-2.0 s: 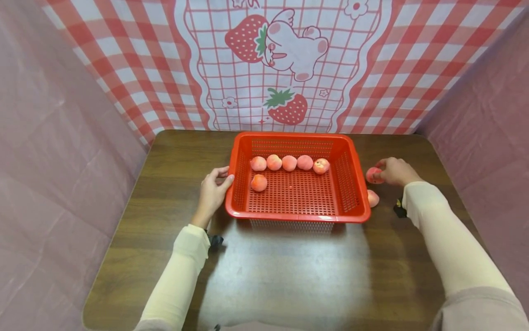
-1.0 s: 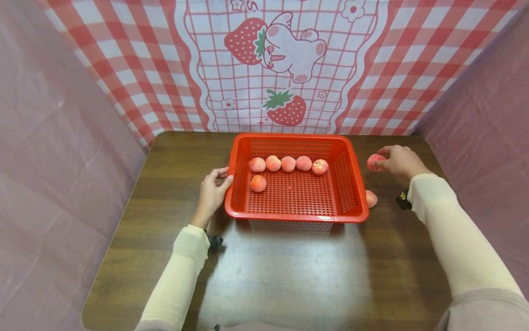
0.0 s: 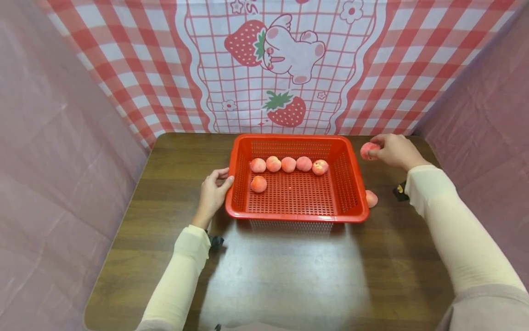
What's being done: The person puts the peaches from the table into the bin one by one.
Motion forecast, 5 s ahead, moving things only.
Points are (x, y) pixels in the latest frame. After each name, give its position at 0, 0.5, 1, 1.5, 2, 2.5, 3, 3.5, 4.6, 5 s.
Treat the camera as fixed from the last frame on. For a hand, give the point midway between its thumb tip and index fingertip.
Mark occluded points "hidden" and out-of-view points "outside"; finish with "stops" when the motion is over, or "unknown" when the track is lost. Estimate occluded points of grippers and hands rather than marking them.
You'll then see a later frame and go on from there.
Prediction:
pink peach: (369, 152) (363, 144) (345, 142) (332, 146) (315, 152) (303, 159) (294, 167) (286, 177) (283, 185) (284, 184)
right hand: (373, 148) (364, 141) (345, 138) (335, 142) (319, 149) (304, 156) (296, 164) (291, 175) (285, 182) (286, 181)

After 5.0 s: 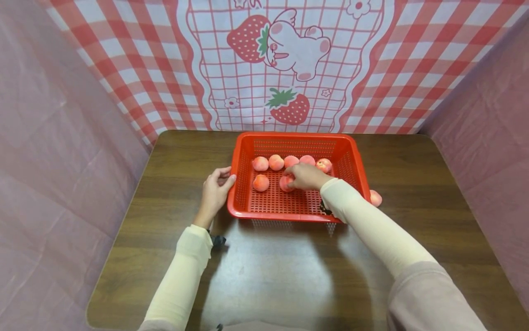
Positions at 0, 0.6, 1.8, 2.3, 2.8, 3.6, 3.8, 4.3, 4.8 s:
right hand: (289, 180) (294, 176) (326, 148) (359, 142) (374, 155) (377, 182) (376, 190) (372, 194) (373, 196)

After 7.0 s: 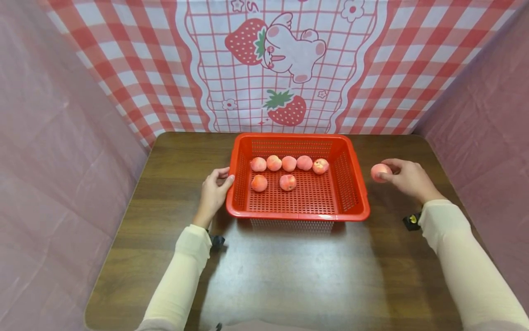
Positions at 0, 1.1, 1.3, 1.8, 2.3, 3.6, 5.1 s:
pink peach: (381, 173) (372, 153) (367, 152) (347, 150) (333, 158) (316, 181) (312, 183)
right hand: (382, 168) (375, 149) (369, 148) (349, 147) (335, 156) (316, 179) (313, 183)

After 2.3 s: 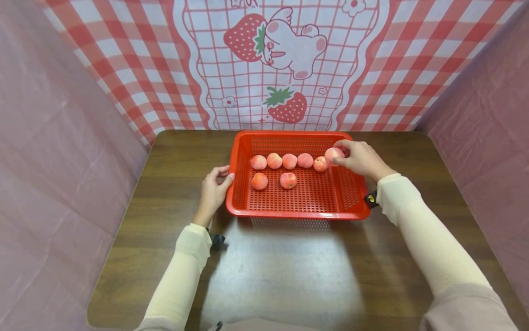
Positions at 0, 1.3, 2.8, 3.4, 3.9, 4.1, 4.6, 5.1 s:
pink peach: (334, 156) (316, 179) stops
right hand: (336, 154) (317, 177) (313, 182) (313, 181) (313, 181) (312, 181) (314, 173) (323, 159)

